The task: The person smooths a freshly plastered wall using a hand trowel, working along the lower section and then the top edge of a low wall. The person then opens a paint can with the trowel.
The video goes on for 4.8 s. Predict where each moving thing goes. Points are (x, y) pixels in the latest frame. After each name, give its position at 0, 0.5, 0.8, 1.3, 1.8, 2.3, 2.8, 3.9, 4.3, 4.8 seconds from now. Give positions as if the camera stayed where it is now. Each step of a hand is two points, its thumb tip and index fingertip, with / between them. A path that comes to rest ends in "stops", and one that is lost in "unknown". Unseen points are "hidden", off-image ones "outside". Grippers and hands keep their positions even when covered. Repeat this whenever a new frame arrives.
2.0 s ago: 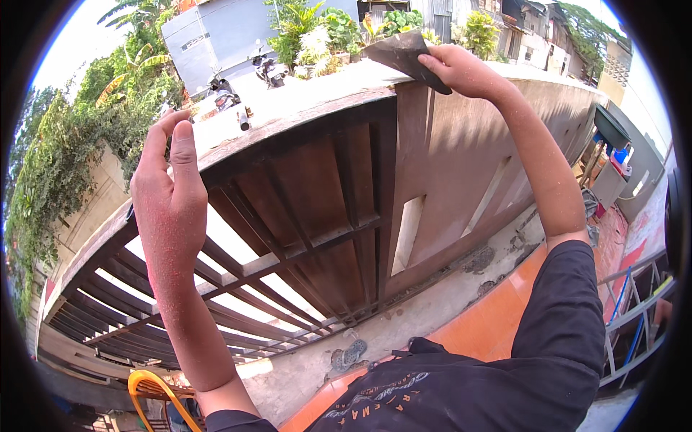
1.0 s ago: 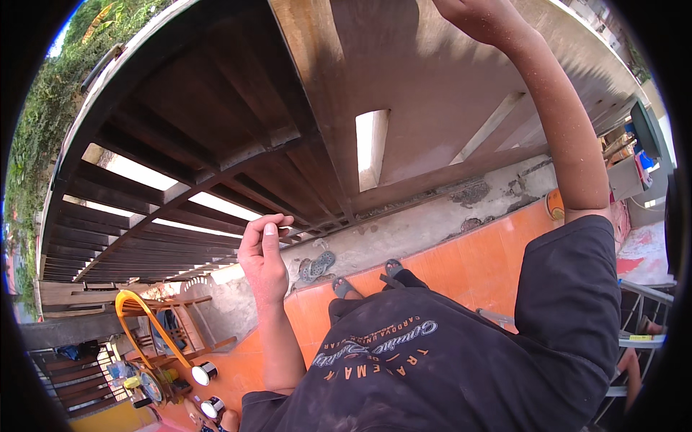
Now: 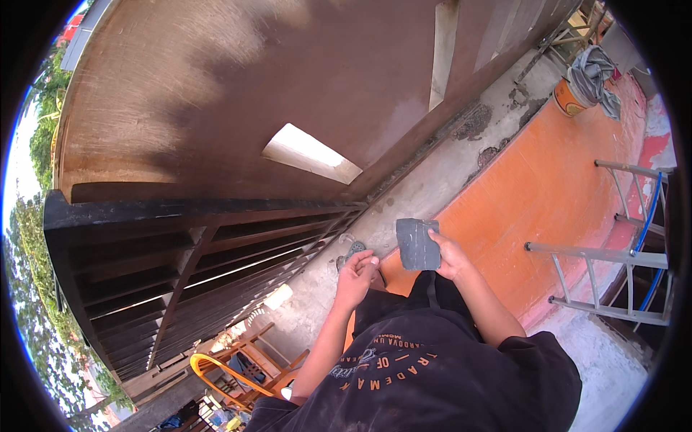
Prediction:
dark gray flat smoothing sheet (hand trowel): (417, 243) (358, 186) (355, 188) (360, 176) (377, 174) (380, 176) (346, 187) (424, 240) (402, 233) (461, 141)
left hand: (374, 263)/(373, 258) (314, 281)/(315, 278) (324, 269)/(326, 267) (321, 267)/(324, 269) (328, 261)/(331, 264) (321, 265)/(325, 269) (328, 273)/(332, 274) (406, 248)/(397, 250) (383, 251)/(379, 254) (439, 143)/(443, 137)
right hand: (431, 227)/(418, 230) (359, 179)/(352, 181) (359, 178)/(353, 179) (367, 173)/(361, 175) (377, 172)/(371, 177) (378, 172)/(371, 176) (345, 190)/(342, 197) (446, 242)/(434, 238) (425, 230)/(412, 226) (481, 122)/(458, 123)

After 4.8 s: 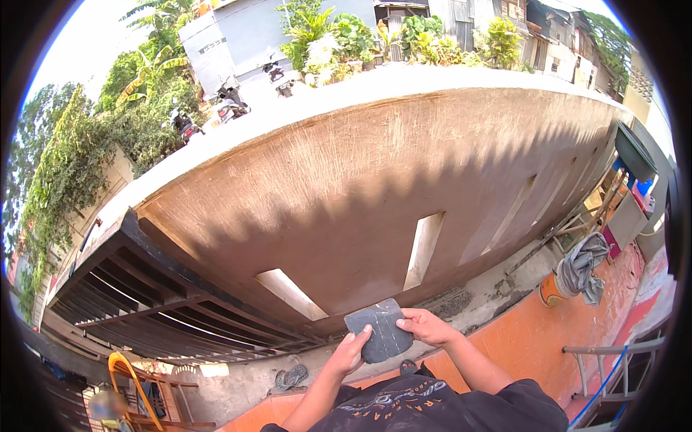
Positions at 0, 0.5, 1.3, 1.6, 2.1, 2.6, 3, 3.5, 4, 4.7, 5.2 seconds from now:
dark gray flat smoothing sheet (hand trowel): (379, 329) (176, 156) (187, 127) (447, 68) (445, 64) (443, 61) (471, 71) (447, 66) (321, 75) (300, 97) (391, 81)
left hand: (360, 326)/(371, 322) (188, 156)/(181, 182) (217, 124)/(206, 136) (432, 83)/(419, 88) (428, 74)/(407, 76) (449, 77)/(434, 78) (462, 78)/(438, 78) (427, 71)/(399, 73) (326, 89)/(304, 98) (275, 107)/(258, 117) (363, 93)/(350, 104)
right hand: (398, 322)/(385, 316) (430, 289)/(420, 292) (530, 180)/(531, 165) (482, 157)/(508, 126) (476, 159)/(505, 126) stops

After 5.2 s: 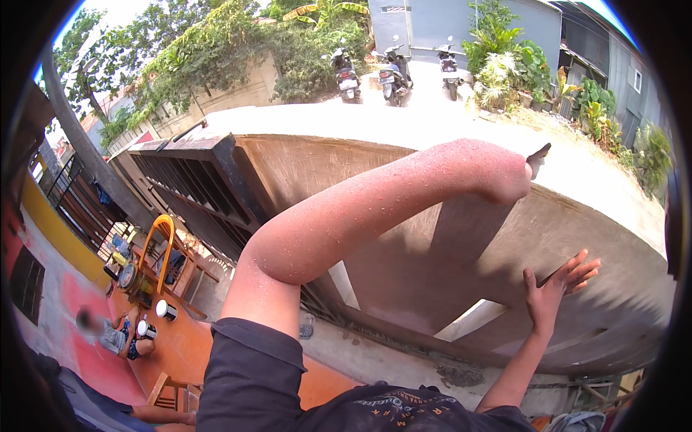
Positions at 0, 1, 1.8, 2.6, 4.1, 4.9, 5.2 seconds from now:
dark gray flat smoothing sheet (hand trowel): (537, 158) hidden (651, 204) (654, 220) (671, 237) hidden (668, 233)
left hand: (502, 154)/(486, 155) (660, 249)/(651, 239) (648, 218)/(633, 211) (644, 215)/(628, 205) unknown
right hand: (524, 266)/(585, 250) (613, 295)/(641, 293) (610, 302)/(641, 294) (610, 311)/(641, 296) (623, 330)/(637, 304) stops

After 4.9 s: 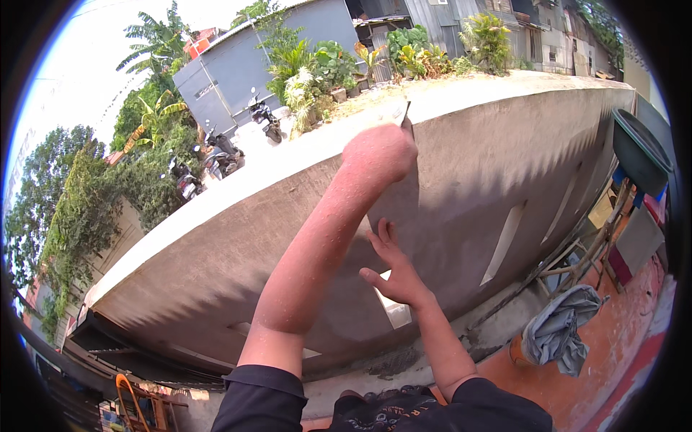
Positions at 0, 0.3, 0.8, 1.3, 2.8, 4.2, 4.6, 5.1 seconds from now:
dark gray flat smoothing sheet (hand trowel): (407, 119) (293, 141) (482, 96) (369, 103) (556, 76) (458, 80) (526, 76) (532, 75)
left hand: (395, 142)/(386, 151) (295, 166)/(286, 171) (447, 119)/(439, 126) (362, 115)/(349, 124) (461, 160)/(458, 154) (459, 159)/(459, 155) (470, 176)/(471, 176) (521, 130)/(521, 128)
right hand: (361, 275)/(369, 232) (368, 273)/(373, 230) (362, 275)/(369, 228) (365, 276)/(373, 230) (549, 81)/(546, 89) (485, 80)/(487, 86) (521, 79)/(526, 89) (539, 79)/(539, 88)

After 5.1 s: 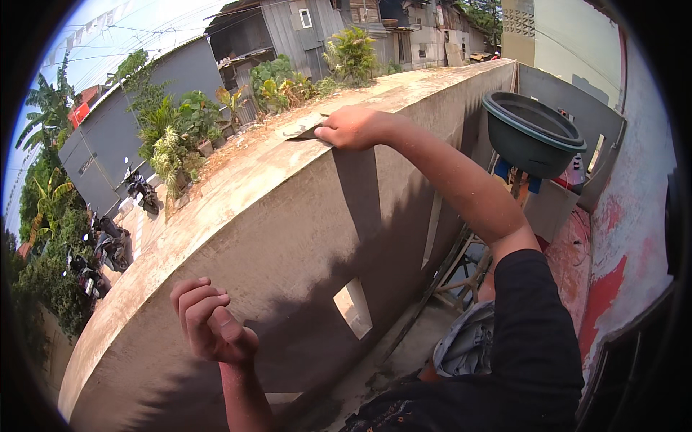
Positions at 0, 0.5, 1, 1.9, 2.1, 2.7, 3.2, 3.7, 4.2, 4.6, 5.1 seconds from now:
dark gray flat smoothing sheet (hand trowel): (306, 130) (281, 146) (253, 179) (348, 113) (310, 131) (270, 164) (375, 101) (340, 116) (319, 139) (344, 126) (286, 139)
left hand: (221, 305)/(224, 298) (228, 239)/(225, 238) (232, 237)/(225, 233) (251, 234)/(237, 225) (251, 233)/(238, 224) (253, 234)/(235, 228) (253, 228)/(221, 226) (232, 230)/(208, 229) (222, 236)/(206, 233) (223, 238)/(206, 233) (236, 235)/(216, 234)
right hand: (313, 135)/(327, 141) (308, 156)/(301, 144) (293, 158)/(292, 159) (336, 129)/(352, 135) (318, 143)/(326, 148) (302, 152)/(311, 156) (359, 111)/(368, 126) (343, 130)/(347, 133) (357, 135)/(362, 142) (388, 117)/(392, 124) (325, 122)/(336, 122)

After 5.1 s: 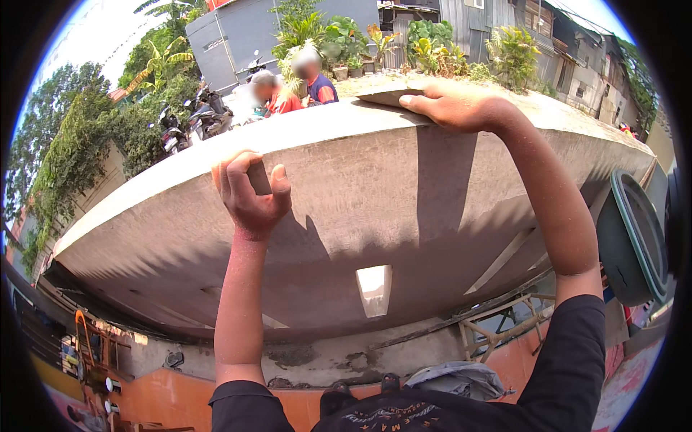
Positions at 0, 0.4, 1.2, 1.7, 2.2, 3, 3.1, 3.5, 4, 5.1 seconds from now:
dark gray flat smoothing sheet (hand trowel): (389, 96) (330, 96) (160, 162) (92, 273) (245, 358) (226, 387) (215, 387) (97, 356) (51, 245) hidden
left hand: (277, 167)/(258, 157) (284, 179)/(261, 161) (111, 231)/(103, 216) (105, 312)/(101, 296) (164, 390)/(175, 377) (214, 402)/(218, 400) (202, 403)/(205, 403) (95, 360)/(96, 360) (48, 252)/(49, 251) (133, 346)/(142, 348)
right hand: (436, 97)/(452, 104) (360, 94)/(382, 96) (157, 170)/(184, 166) (104, 291)/(103, 282) (236, 355)/(245, 361) (226, 368)/(229, 376) (220, 365)/(222, 373) (201, 352)/(201, 356) (184, 343)/(185, 348) (131, 329)/(135, 337)

